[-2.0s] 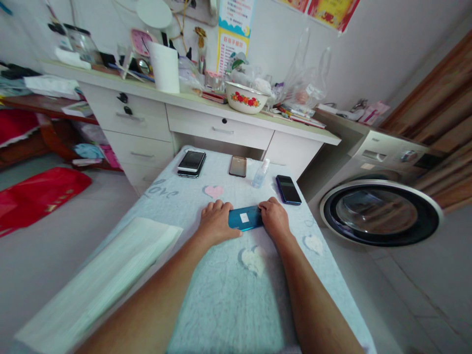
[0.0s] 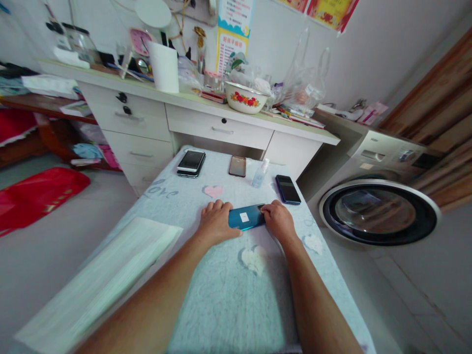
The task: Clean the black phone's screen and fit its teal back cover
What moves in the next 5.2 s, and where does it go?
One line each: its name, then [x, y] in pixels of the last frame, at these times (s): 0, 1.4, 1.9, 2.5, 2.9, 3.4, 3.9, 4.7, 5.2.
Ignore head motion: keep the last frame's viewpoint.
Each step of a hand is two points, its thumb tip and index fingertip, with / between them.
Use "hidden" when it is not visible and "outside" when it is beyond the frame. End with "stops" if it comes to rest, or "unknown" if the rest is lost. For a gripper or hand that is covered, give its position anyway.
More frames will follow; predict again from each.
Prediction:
right hand: [266, 210]/[260, 211] [265, 206]/[260, 208] [261, 206]/[257, 209] [257, 207]/[253, 208] [264, 205]/[260, 206] [268, 209]/[264, 213] [268, 207]/[264, 209] [260, 207]/[253, 209] [263, 213]/[256, 214]

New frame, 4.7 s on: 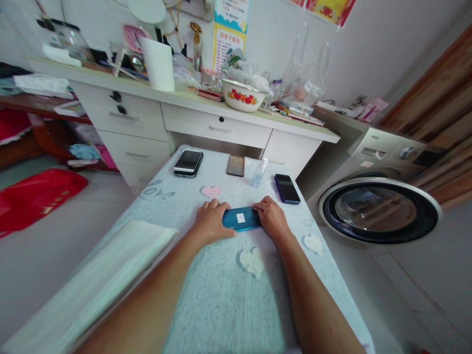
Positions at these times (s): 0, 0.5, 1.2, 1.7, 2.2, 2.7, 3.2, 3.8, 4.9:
right hand: [258, 208]/[252, 209] [262, 213]/[255, 215] [269, 213]/[264, 214] [261, 216]/[257, 221] [263, 216]/[257, 216] [269, 211]/[263, 212] [274, 220]/[268, 220] [272, 225]/[267, 227] [267, 217]/[263, 219]

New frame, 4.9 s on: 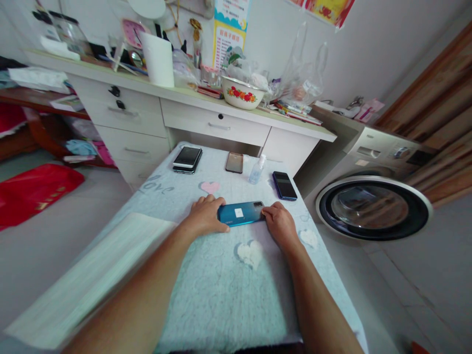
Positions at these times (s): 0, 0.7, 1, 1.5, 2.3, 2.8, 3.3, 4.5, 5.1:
teal phone with white sticker: [242, 213] [238, 214] [238, 214] [233, 214] [231, 215] [236, 215] [229, 215] [235, 214] [227, 216]
right hand: [265, 211]/[261, 214] [254, 207]/[250, 210] [252, 201]/[249, 206] [242, 203]/[238, 205] [238, 204]/[234, 207] [247, 202]/[244, 206] [234, 208]/[232, 211] [246, 203]/[244, 207] [230, 209]/[225, 211]

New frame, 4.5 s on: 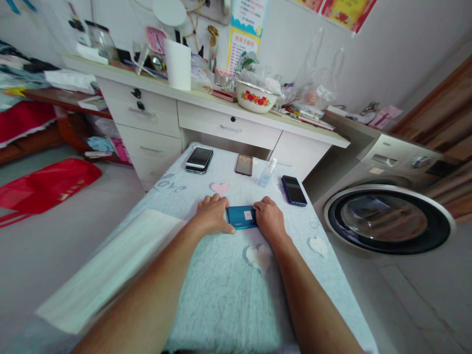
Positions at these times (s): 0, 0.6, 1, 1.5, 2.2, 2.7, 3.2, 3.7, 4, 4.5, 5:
teal phone with white sticker: [245, 216] [236, 218] [238, 218] [233, 218] [233, 218] [265, 214] [234, 217] [235, 217] [240, 218] [238, 218] [263, 214]
right hand: [256, 206]/[253, 210] [240, 211]/[235, 213] [244, 208]/[241, 210] [236, 211]/[232, 213] [235, 211]/[230, 211] [232, 215]/[226, 216] [236, 210]/[232, 211] [240, 210]/[235, 211] [249, 208]/[245, 212] [245, 209]/[242, 213] [236, 219]/[230, 222]

